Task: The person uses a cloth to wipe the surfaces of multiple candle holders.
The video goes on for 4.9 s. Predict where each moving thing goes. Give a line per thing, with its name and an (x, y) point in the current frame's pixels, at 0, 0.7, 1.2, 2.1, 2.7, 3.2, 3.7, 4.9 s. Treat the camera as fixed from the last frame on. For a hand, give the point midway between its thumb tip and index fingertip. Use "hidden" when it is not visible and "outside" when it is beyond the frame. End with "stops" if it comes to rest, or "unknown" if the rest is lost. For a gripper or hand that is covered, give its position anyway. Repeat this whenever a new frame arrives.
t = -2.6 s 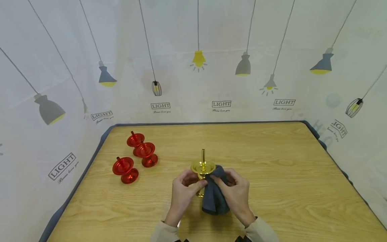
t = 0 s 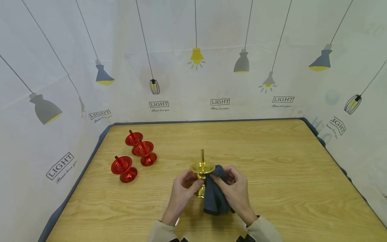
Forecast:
dark blue cloth: (216, 192) (212, 195) (209, 196) (215, 195) stops

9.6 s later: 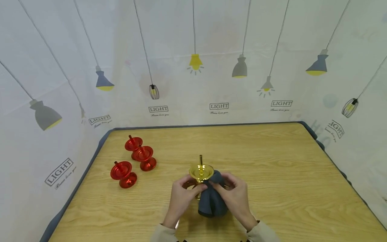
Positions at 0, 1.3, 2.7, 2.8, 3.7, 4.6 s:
gold candle holder: (201, 177) (208, 144) stops
dark blue cloth: (212, 196) (238, 188) (231, 192) (228, 191) (212, 199) (238, 177)
red candle holder: (145, 159) (145, 159) (145, 159) (145, 159) (145, 158) (213, 175)
left hand: (205, 178) (210, 146) (169, 160) (163, 163) (151, 154) (215, 169)
right hand: (211, 175) (238, 172) (230, 174) (227, 174) (209, 183) (241, 165)

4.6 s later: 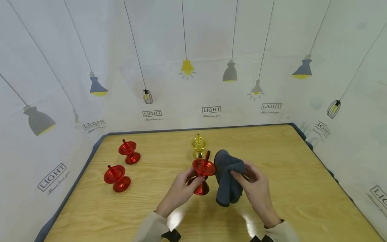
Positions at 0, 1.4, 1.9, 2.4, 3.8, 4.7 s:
dark blue cloth: (228, 177) (219, 180) (219, 182) (218, 184) (213, 184) (215, 184)
red candle holder: (203, 175) (203, 182) (201, 181) (201, 183) (196, 183) (198, 185)
left hand: (206, 170) (209, 181) (207, 181) (207, 181) (203, 181) (203, 180)
right hand: (230, 165) (216, 168) (215, 170) (213, 170) (209, 172) (208, 168)

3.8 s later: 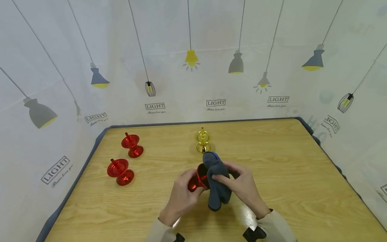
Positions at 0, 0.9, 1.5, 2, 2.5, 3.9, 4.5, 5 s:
right hand: (214, 168) (212, 164) (214, 163) stops

